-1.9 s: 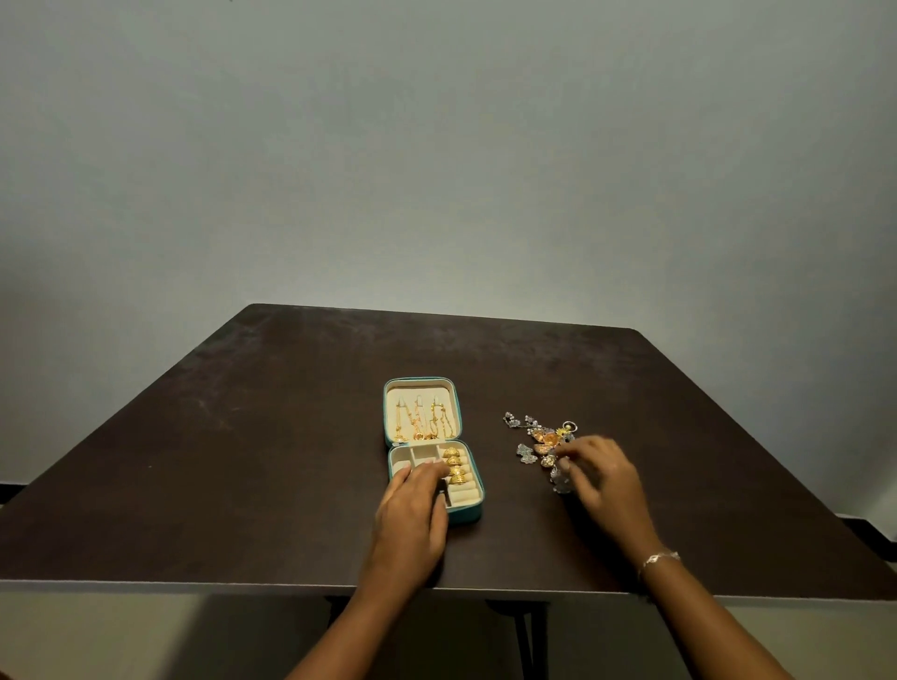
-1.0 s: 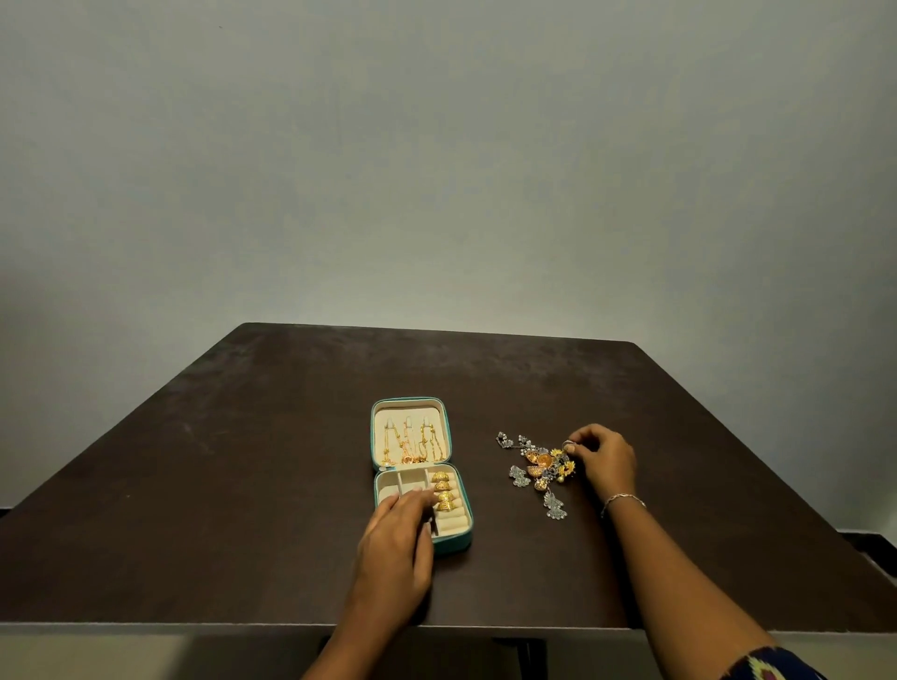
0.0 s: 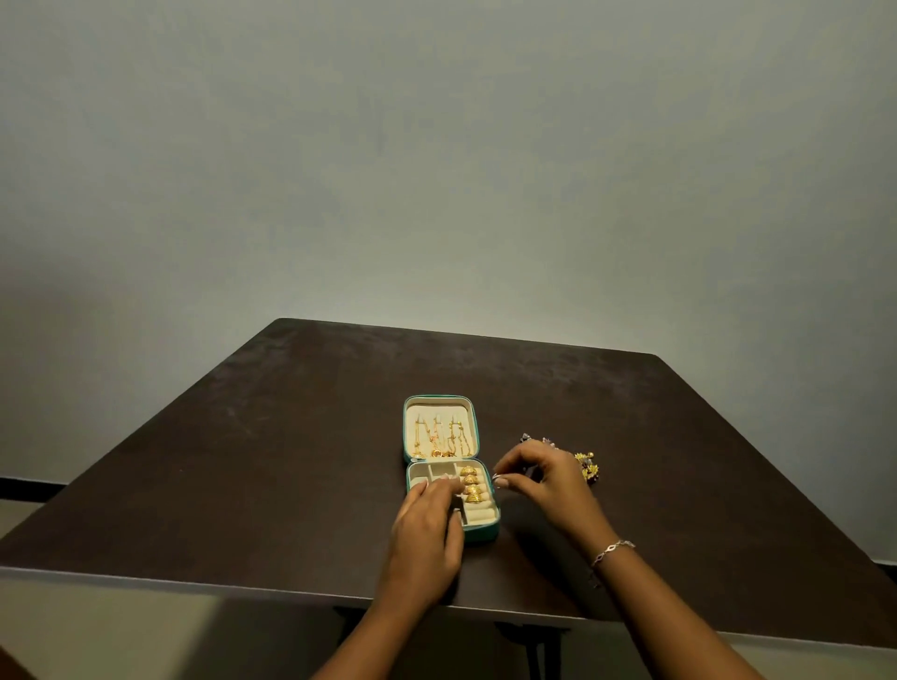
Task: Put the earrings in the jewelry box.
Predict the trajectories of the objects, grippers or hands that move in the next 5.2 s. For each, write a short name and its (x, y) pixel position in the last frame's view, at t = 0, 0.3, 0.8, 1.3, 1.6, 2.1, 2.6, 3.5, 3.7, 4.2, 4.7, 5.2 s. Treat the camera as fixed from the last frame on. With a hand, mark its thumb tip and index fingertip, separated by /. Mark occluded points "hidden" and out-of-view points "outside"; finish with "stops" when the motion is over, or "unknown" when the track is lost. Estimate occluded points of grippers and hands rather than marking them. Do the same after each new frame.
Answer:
silver ring: (498, 480) (479, 501) (476, 508) (475, 506) (471, 507) (473, 509) (473, 501) stops
gold and green earring: (590, 471) (590, 471) (590, 471) (590, 471) (590, 471) (590, 471) (590, 471) (590, 471) (590, 471) (596, 470) (609, 490) (615, 494)
left hand: (456, 508)/(463, 475) (457, 512)/(465, 484) (456, 513)/(465, 488) (454, 509)/(464, 488) (455, 524)/(468, 503) (455, 529)/(474, 517) (448, 524)/(462, 491) (473, 509)/(471, 477) (548, 519)/(548, 492) (571, 515)/(572, 489) (578, 521)/(578, 506) (578, 525)/(576, 502)
right hand: (495, 481)/(495, 475) (483, 499)/(479, 494) (492, 506)/(479, 490) (518, 511)/(481, 496) (491, 534)/(472, 492) (485, 542)/(470, 492) (479, 494)/(465, 450) (596, 511)/(588, 479) (612, 483)/(609, 463) (594, 469)/(595, 472) (610, 483)/(603, 478) (608, 495)/(604, 489)

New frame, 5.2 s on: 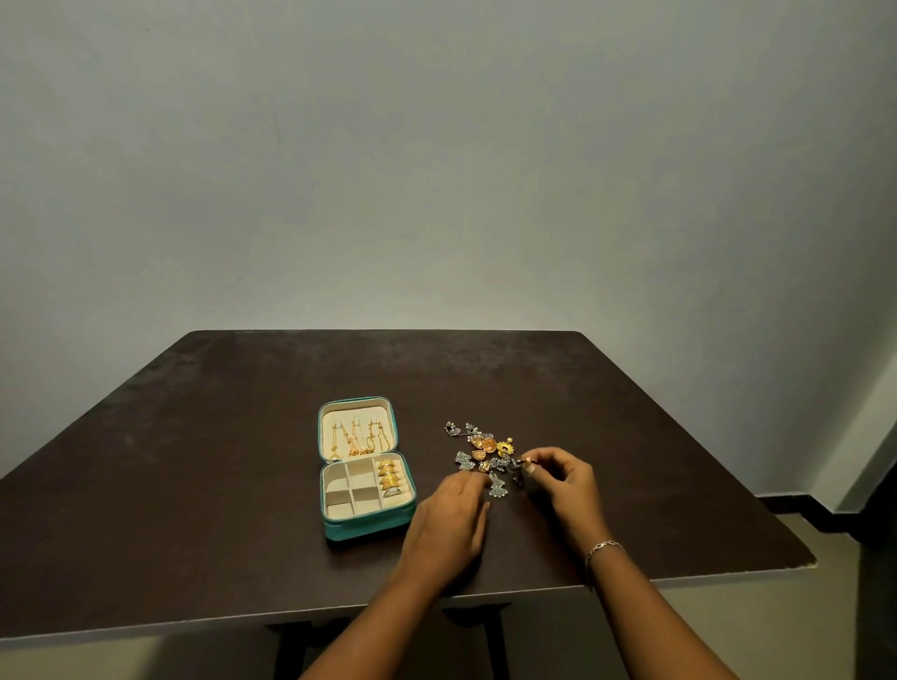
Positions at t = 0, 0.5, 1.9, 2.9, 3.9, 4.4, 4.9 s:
gold and green earring: (526, 467) (527, 458) (491, 456) hidden (502, 471) (399, 444) (316, 476)
gold and green earring: (506, 447) (506, 447) (507, 450) (540, 455) (530, 476) (531, 474) (359, 477)
left hand: (490, 502)/(492, 480) (526, 482)/(514, 466) (488, 457)/(496, 440) (488, 456)/(497, 447) (498, 465)/(516, 455) (389, 441)/(404, 430) (306, 474)/(320, 460)
right hand: (525, 468)/(520, 463) (528, 461)/(524, 456) (517, 454)/(495, 442) (542, 448)/(539, 444) (531, 476)/(524, 467) (539, 467)/(529, 459) (377, 467)/(364, 462)

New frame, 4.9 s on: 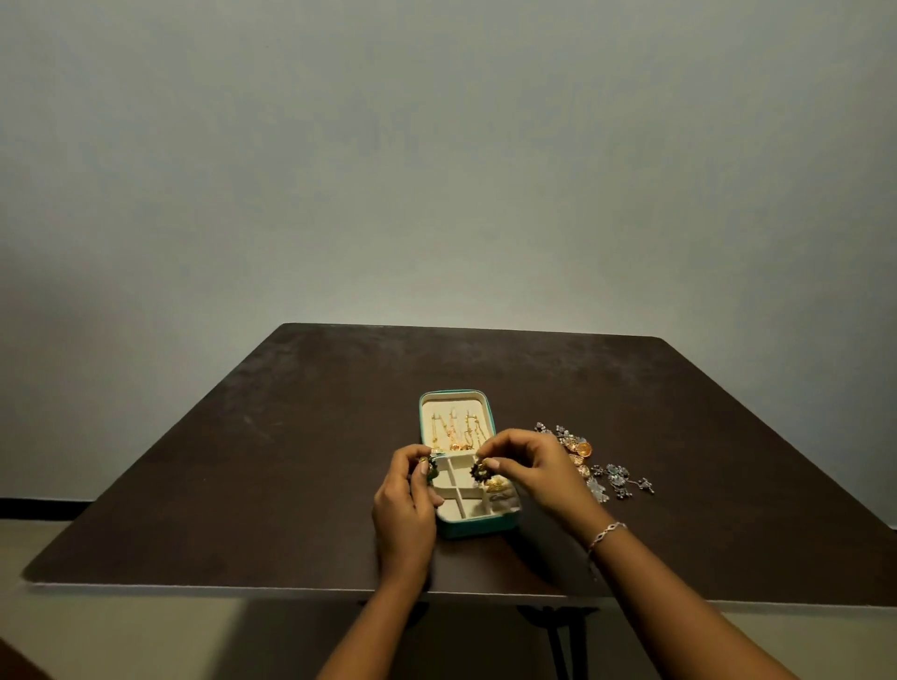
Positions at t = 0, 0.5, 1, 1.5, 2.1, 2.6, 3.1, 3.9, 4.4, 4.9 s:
gold and green earring: (430, 467) (425, 467) (430, 471) (436, 474) (432, 500) stops
gold and green earring: (481, 471) (444, 508) (435, 508) stops
silver dangling bell earring: (639, 484) (639, 484) (639, 484) (639, 484) (639, 484) (639, 484) (639, 484) (617, 491) (642, 480) (670, 479)
silver dangling bell earring: (617, 474) (617, 474) (617, 474) (617, 474) (617, 474) (617, 474) (617, 474) (617, 474) (618, 470) (645, 485)
left hand: (419, 464)/(434, 453) (409, 464)/(423, 454) (417, 469)/(427, 445) (425, 472)/(415, 432) (397, 473)/(406, 444) (388, 475)/(399, 446) (392, 470)/(402, 448) (581, 491)/(589, 475) (590, 486)/(594, 472) (644, 499)/(649, 488)
right hand: (487, 463)/(477, 457) (447, 498)/(434, 493) (447, 470)/(438, 462) (438, 463)/(426, 459) (439, 490)/(435, 495) (430, 501)/(408, 489) (508, 503)/(506, 497) (614, 499)/(610, 475) (646, 474)/(636, 479) (671, 470)/(657, 473)

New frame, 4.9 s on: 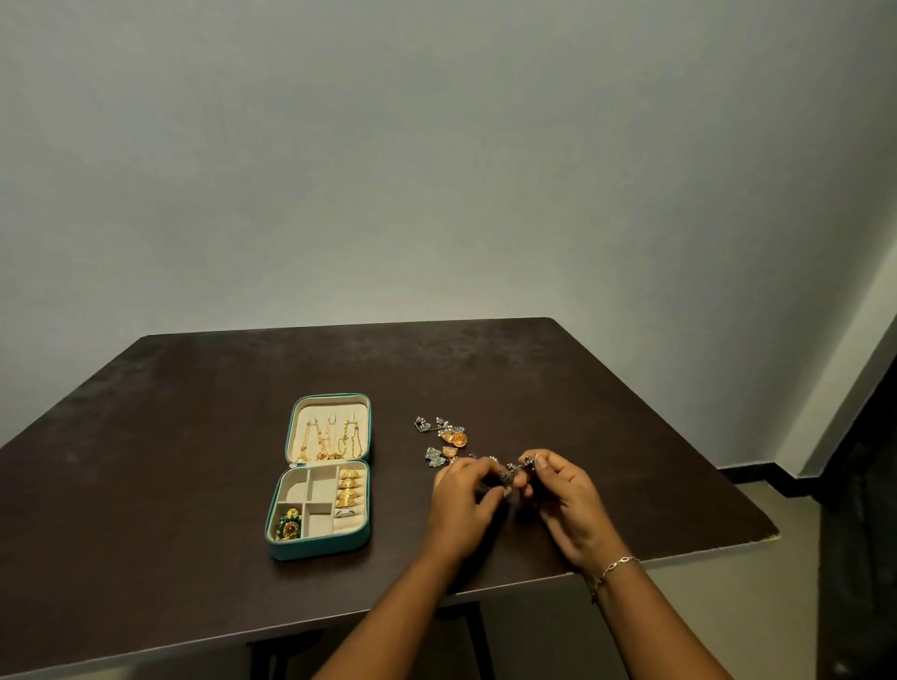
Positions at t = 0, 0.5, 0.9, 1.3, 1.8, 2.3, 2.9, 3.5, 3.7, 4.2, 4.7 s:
silver dangling bell earring: (526, 467) (506, 478) (500, 486) (505, 489) (513, 471) (501, 486) (462, 484) (453, 484) (452, 482) (462, 485) (485, 496)
silver dangling bell earring: (509, 474) (496, 471) (493, 470) (495, 470) (495, 470) (499, 469) (502, 468) (487, 467) (498, 469) (511, 480) (497, 497)
left hand: (507, 489)/(514, 476) (494, 474)/(501, 475) (494, 475)/(500, 477) (490, 470)/(495, 477) (490, 471)/(497, 476) (509, 482)/(506, 473) (462, 459)/(466, 448) (454, 460)/(454, 453) (452, 458)/(452, 452) (466, 468)/(470, 460) (490, 489)/(492, 479)
right hand: (531, 457)/(516, 461) (507, 474)/(500, 462) (498, 486)/(498, 473) (504, 480)/(501, 471) (514, 479)/(515, 470) (506, 480)/(503, 474) (538, 471)/(528, 441) (490, 458)/(489, 458) (502, 454)/(497, 455) (516, 468)/(511, 464) (497, 482)/(494, 480)

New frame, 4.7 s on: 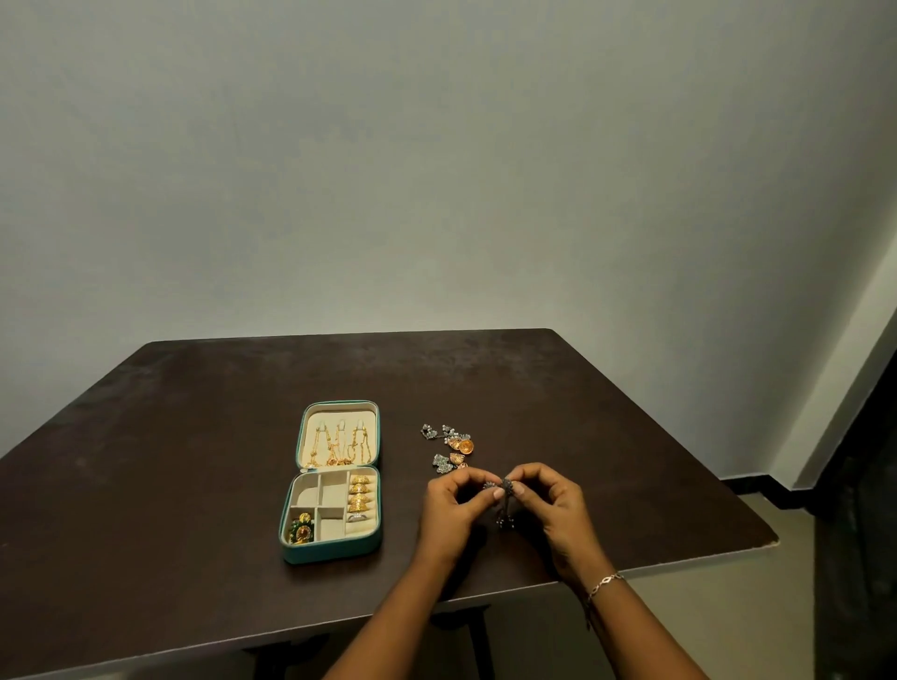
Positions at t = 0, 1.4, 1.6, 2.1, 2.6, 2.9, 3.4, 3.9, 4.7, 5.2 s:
silver dangling bell earring: (498, 501) (304, 472) (249, 508) (239, 533) (239, 536) (240, 537) (243, 536) (275, 517) (292, 523) (299, 527)
silver dangling bell earring: (509, 502) (419, 490) (354, 491) (285, 513) (289, 525) (300, 530) (296, 539) stops
left hand: (501, 494)/(504, 484) (299, 438)/(305, 433) (248, 462)/(253, 458) (236, 493)/(238, 487) (240, 493)/(241, 489) (240, 496)/(240, 488) (249, 497)/(246, 489) (268, 475)/(272, 466) (292, 490)/(294, 486) (296, 501)/(294, 498)
right hand: (508, 487)/(505, 485) (427, 463)/(416, 458) (365, 456)/(354, 452) (300, 474)/(289, 472) (298, 498)/(283, 497) (303, 504)/(291, 502) (321, 483)/(312, 484) (404, 496)/(389, 498) (401, 499)/(392, 501) (400, 500)/(391, 505)

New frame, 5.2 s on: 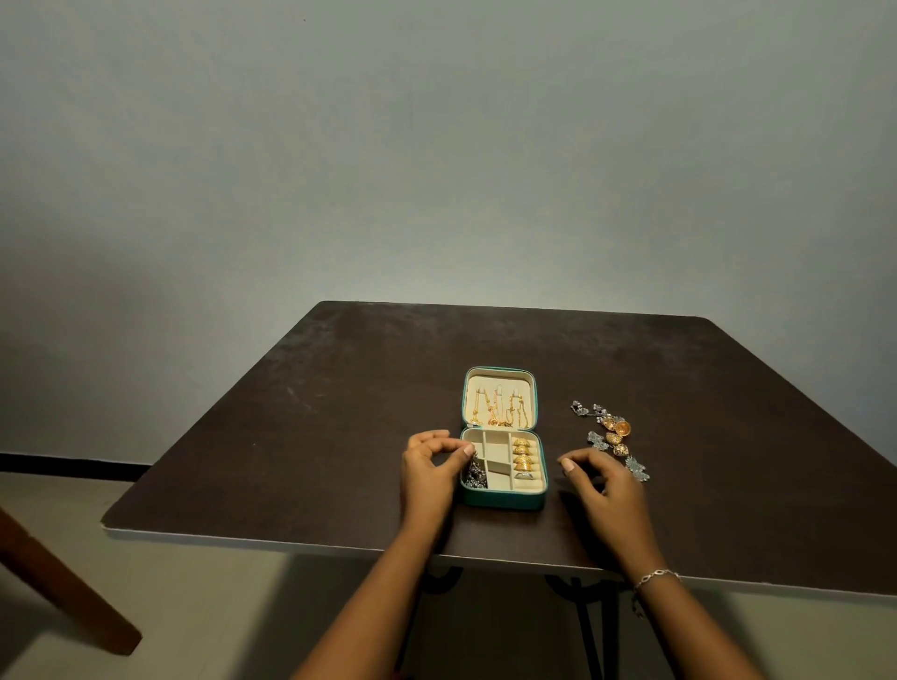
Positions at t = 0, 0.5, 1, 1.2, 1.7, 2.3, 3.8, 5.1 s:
silver fan-shaped earring: (597, 440) (597, 440) (597, 440) (597, 440) (597, 440) (597, 440) (627, 455) (621, 460)
left hand: (470, 447)/(471, 444) (454, 452)/(468, 448) (455, 437)/(458, 445) (452, 438)/(456, 445) (605, 461)/(605, 467) (583, 438)/(598, 430) (629, 445)/(641, 442) (643, 463)/(642, 453)
right hand: (564, 464)/(556, 466) (564, 464)/(554, 466) (569, 463)/(560, 468) (583, 470)/(574, 473) (643, 477)/(641, 466) (642, 452)/(642, 456) stops

